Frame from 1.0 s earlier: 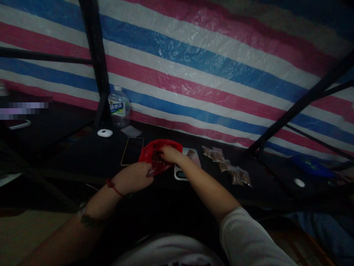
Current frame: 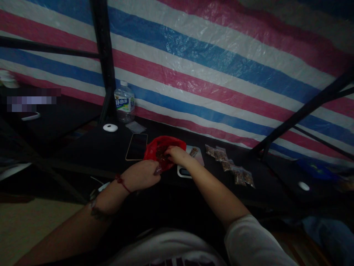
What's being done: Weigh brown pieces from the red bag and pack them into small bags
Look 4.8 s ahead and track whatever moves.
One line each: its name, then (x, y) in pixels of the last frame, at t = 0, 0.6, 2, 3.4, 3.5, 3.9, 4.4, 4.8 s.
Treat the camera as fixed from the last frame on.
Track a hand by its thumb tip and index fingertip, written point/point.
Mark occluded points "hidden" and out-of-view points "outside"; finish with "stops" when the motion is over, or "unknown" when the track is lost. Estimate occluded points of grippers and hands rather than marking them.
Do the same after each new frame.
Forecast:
right hand: (168, 158)/(164, 156) (168, 156)/(164, 152) (168, 154)/(165, 152) (196, 150)/(193, 148) (195, 149)/(193, 147) (177, 149)/(173, 148) (172, 155)/(168, 155) (174, 150)/(169, 150)

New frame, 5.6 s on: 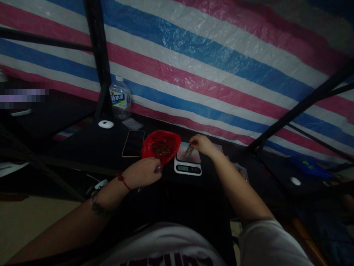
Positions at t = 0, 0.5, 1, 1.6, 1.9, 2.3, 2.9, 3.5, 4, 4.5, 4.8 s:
right hand: (192, 146)/(190, 144) (194, 143)/(189, 144) (186, 142)/(182, 142) (161, 155)/(159, 154) (164, 148)/(162, 147) (164, 149)/(160, 147) (164, 149)/(161, 147) (164, 147)/(161, 146) (195, 141)/(192, 140) (192, 146)/(189, 144) (192, 146)/(189, 143)

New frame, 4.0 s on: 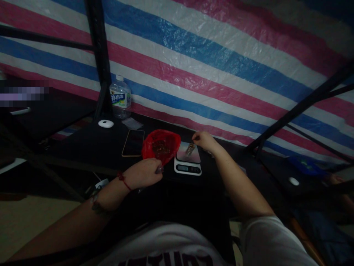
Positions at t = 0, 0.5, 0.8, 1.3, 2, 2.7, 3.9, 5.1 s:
small clear zip bag: (159, 169) (159, 169) (159, 169) (159, 169) (158, 169) (159, 169) (160, 169) (185, 185)
left hand: (160, 172)/(159, 174) (160, 172)/(158, 174) (159, 172)/(158, 174) (159, 172)/(158, 174) (160, 172)/(158, 174) (159, 172)/(158, 175) (162, 171)/(160, 173) (177, 193)/(188, 177)
right hand: (195, 141)/(192, 140) (192, 145)/(189, 144) (192, 146)/(189, 142) (195, 141)/(191, 140) (192, 147)/(190, 145) (199, 144)/(195, 143) (180, 144)/(178, 144) (185, 194)/(181, 189)

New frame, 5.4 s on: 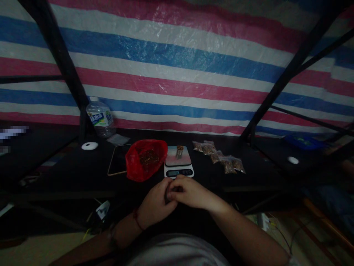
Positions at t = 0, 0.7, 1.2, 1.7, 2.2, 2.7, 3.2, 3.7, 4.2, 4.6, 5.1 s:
small clear cup: (179, 152) (180, 152) (179, 153) (179, 164) (180, 166) (179, 169) (177, 166) (179, 163) (179, 155) stops
small clear zip bag: (168, 194) (151, 176) (169, 159) (172, 166) (173, 169) (172, 171) (173, 171) (169, 167) (166, 165) (171, 171) (177, 171)
left hand: (174, 199)/(176, 188) (160, 172)/(155, 168) (176, 163)/(172, 157) (180, 172)/(176, 163) (180, 177)/(176, 167) (179, 178)/(175, 171) (182, 177)/(179, 165) (178, 170)/(173, 161) (177, 169)/(171, 159) (179, 180)/(175, 159) (179, 175)/(178, 168)
right hand: (171, 193)/(170, 194) (179, 154)/(180, 149) (179, 159)/(181, 150) (181, 169)/(176, 160) (182, 172)/(175, 162) (181, 174)/(176, 167) (179, 173)/(173, 161) (182, 169)/(176, 157) (180, 158)/(179, 146) (175, 177)/(174, 178) (184, 167)/(182, 163)

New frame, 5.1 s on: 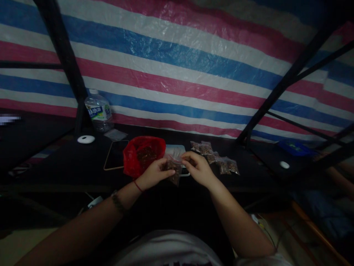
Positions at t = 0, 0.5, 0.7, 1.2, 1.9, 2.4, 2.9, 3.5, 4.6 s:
small clear zip bag: (174, 169) (176, 167) (177, 167) (176, 168) (175, 169) (176, 177) (216, 153) (203, 161) (203, 162)
left hand: (176, 173)/(175, 166) (171, 161)/(171, 159) (171, 161)/(170, 161) (170, 164)/(171, 164) (172, 166)/(173, 166) (175, 173)/(177, 173) (188, 136)/(187, 138) (178, 145)/(180, 145) (165, 135)/(165, 136)
right hand: (181, 165)/(179, 161) (180, 162)/(180, 161) (183, 160)/(183, 160) (181, 163)/(181, 163) (178, 165)/(179, 166) (179, 171)/(176, 174) (224, 148)/(221, 150) (210, 160)/(210, 160) (217, 154)/(217, 148)

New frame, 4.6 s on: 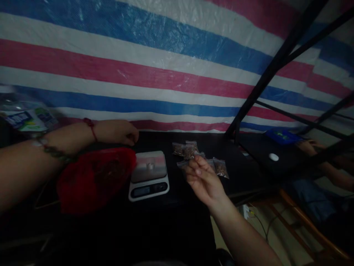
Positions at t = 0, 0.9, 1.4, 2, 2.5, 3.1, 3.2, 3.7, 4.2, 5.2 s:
small clear zip bag: (184, 168) (184, 168) (181, 172) (176, 177) (143, 201) (134, 202) (135, 203) (138, 197) (114, 184) (106, 167)
left hand: (133, 144)/(134, 144) (105, 167)/(102, 171) (132, 178)/(134, 176) (133, 195)/(138, 182) (141, 204)/(138, 208) (135, 203)/(132, 210) (136, 207)/(131, 215) (131, 204)/(123, 217) (102, 182)/(101, 190) (108, 189)/(113, 184)
right hand: (196, 171)/(197, 160) (185, 155)/(185, 155) (184, 169)/(183, 160) (173, 179)/(170, 174) (146, 206)/(135, 193) (128, 218)/(140, 212) (127, 221)/(141, 216) (148, 193)/(155, 203) (133, 184)/(137, 169) (120, 156)/(113, 153)

